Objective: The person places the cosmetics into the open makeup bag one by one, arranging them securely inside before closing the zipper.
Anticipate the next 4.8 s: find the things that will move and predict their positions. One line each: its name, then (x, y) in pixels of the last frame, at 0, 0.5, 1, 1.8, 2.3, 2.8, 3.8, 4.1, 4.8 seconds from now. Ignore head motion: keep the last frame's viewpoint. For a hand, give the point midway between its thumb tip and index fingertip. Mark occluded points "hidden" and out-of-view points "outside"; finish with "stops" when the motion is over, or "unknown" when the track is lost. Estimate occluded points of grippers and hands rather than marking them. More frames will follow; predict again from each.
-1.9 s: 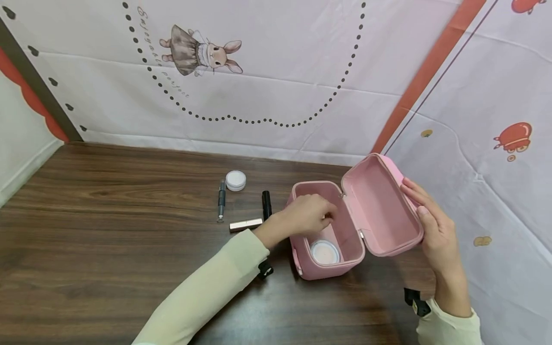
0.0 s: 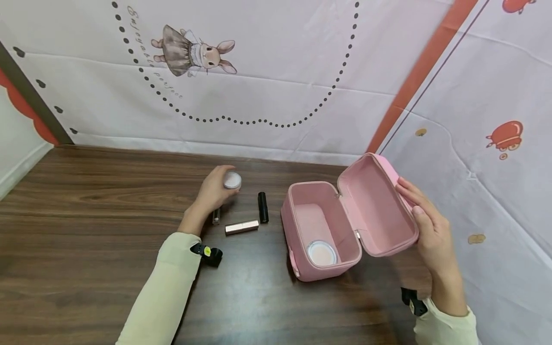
small white cosmetic jar: (232, 181) (231, 180) (233, 183) (244, 177) (259, 179) (271, 182) (319, 203) (325, 210) (321, 222)
left hand: (233, 179) (227, 178) (229, 181) (239, 176) (254, 179) (267, 182) (314, 201) (320, 209) (316, 219)

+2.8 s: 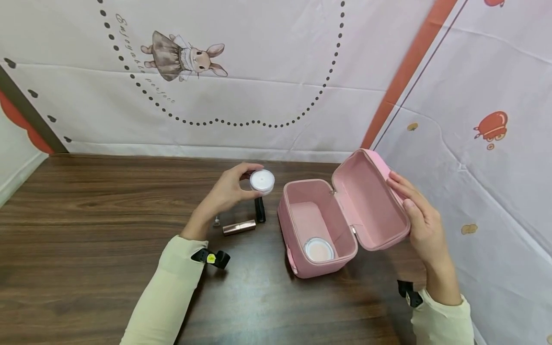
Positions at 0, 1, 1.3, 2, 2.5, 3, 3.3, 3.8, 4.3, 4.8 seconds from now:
small white cosmetic jar: (262, 181) (310, 200) (317, 207) (314, 219) (311, 224) (318, 226) stops
left hand: (260, 182) (308, 199) (314, 207) (310, 217) (308, 217) (314, 215) (313, 216) (313, 215) (300, 204) (244, 207)

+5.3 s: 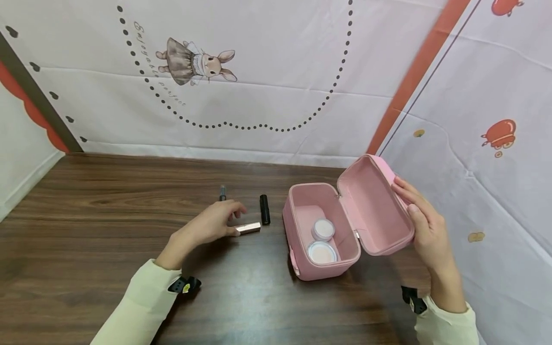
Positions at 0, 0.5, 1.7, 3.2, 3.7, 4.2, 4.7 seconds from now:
rose gold lipstick: (246, 228) (247, 228) (246, 233) (246, 224) (260, 209) (288, 198) (309, 199)
dark gray makeup pen: (223, 196) (223, 196) (223, 198) (234, 200) (229, 203) (224, 207) (224, 207)
left hand: (240, 224) (247, 228) (241, 234) (238, 224) (252, 210) (279, 200) (298, 200)

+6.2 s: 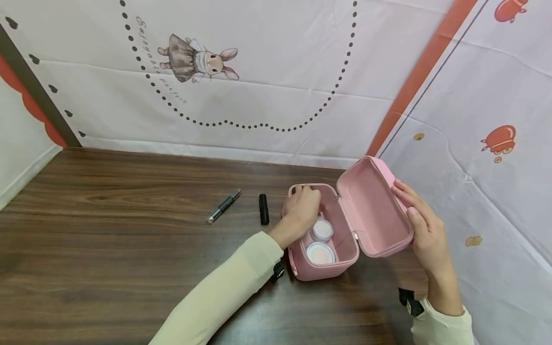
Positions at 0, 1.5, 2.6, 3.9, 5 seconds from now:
left hand: (313, 206) (315, 208) (314, 214) (311, 209) (263, 217)

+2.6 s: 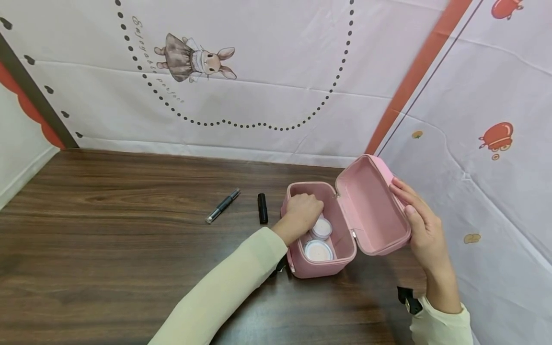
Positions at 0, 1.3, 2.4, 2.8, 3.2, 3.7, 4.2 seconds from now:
black cosmetic tube: (262, 209) (262, 209) (260, 214) (259, 221) (260, 227) stops
left hand: (312, 213) (310, 208) (262, 216) (256, 220) (253, 222) stops

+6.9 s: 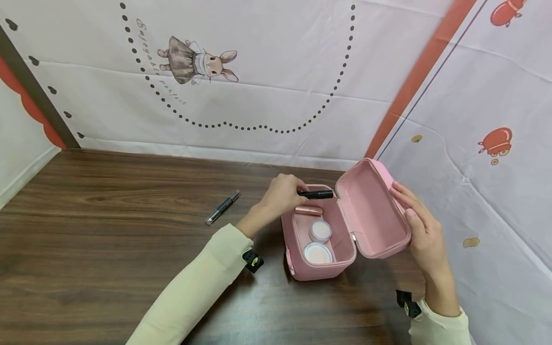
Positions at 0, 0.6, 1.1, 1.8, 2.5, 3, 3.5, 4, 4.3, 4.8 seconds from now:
black cosmetic tube: (315, 195) (318, 206) (314, 209) (314, 215) stops
left hand: (305, 196) (306, 207) (298, 207) (306, 207) (304, 206) (303, 206) (307, 207) (274, 187) (256, 184) (230, 187)

